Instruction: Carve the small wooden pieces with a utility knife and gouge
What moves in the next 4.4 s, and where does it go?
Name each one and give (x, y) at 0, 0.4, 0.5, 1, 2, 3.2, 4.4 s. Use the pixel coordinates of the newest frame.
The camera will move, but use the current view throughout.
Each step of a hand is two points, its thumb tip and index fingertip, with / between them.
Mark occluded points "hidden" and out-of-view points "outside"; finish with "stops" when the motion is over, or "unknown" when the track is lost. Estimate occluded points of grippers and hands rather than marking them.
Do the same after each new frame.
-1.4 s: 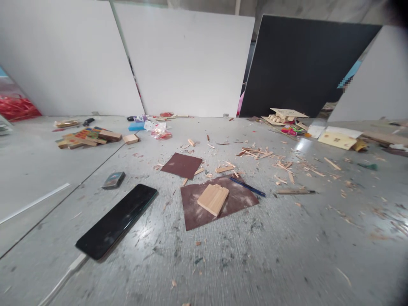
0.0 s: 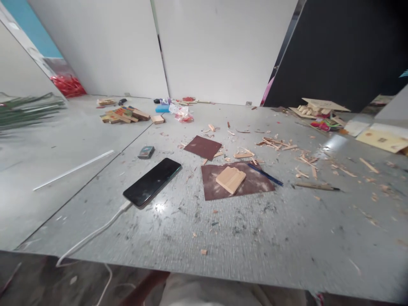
small wooden block: (231, 179) (231, 179) (231, 179) (231, 179) (239, 166) (241, 174) (240, 180)
blue utility knife: (263, 174) (263, 174) (263, 174) (263, 174) (275, 172) (260, 192) (261, 183)

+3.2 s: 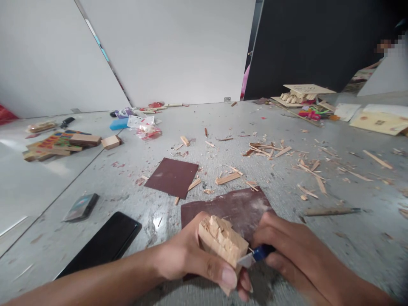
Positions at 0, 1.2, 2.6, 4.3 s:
small wooden block: (222, 247) (227, 227) (227, 226) (228, 233)
blue utility knife: (259, 253) (258, 223) (245, 224) (252, 232)
left hand: (238, 287)/(242, 276) (227, 236)/(220, 242) (230, 231)/(222, 238) (229, 242)/(229, 250)
right hand: (267, 258)/(251, 252) (258, 227)/(247, 226) (245, 229)/(241, 240) (262, 241)/(243, 241)

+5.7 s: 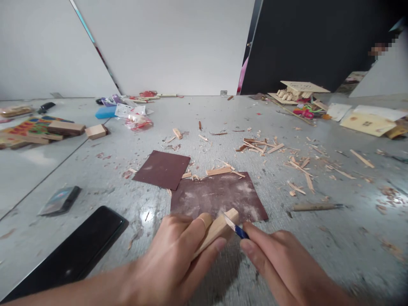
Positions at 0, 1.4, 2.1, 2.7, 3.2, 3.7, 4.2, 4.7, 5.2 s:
blue utility knife: (240, 231) (245, 224) hidden hidden (236, 228) (238, 228) (250, 216) (237, 230) (238, 226)
left hand: (219, 240)/(217, 250) (215, 237)/(209, 254) (213, 238)/(211, 246) (207, 238)/(210, 248) (210, 240)/(213, 250) (210, 241)/(209, 254) (204, 239)/(207, 247) (210, 242)/(211, 251) (208, 238)/(213, 244)

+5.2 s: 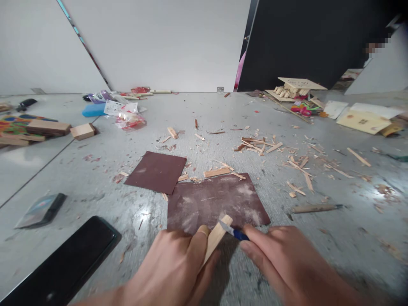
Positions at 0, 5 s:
small wooden block: (215, 238) (211, 266)
blue utility knife: (238, 235) (258, 223)
left hand: (207, 249)/(213, 254) (205, 268)/(208, 257)
right hand: (251, 243)/(246, 247) (267, 236)/(255, 245)

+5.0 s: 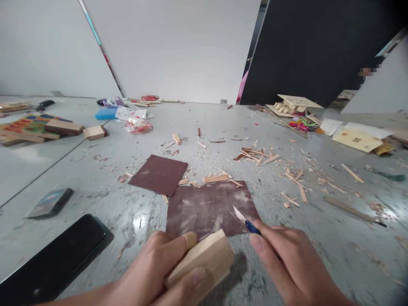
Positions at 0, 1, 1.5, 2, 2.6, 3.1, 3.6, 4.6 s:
small wooden block: (204, 264) (207, 248) (210, 267) (206, 264) (200, 261) (194, 251) (197, 264) (195, 252)
blue utility knife: (251, 226) (228, 246) (241, 236) (254, 222) (242, 256) (237, 268) (237, 280) (233, 273)
left hand: (198, 264)/(202, 257) (206, 256)/(199, 270) (213, 259)/(208, 271) unknown
right hand: (257, 238)/(247, 249) (234, 248)/(228, 264) (241, 244)/(248, 262) (265, 226)/(258, 239) (252, 263)/(232, 253) (244, 276)/(235, 281) (244, 289)/(243, 303) (237, 277)/(233, 289)

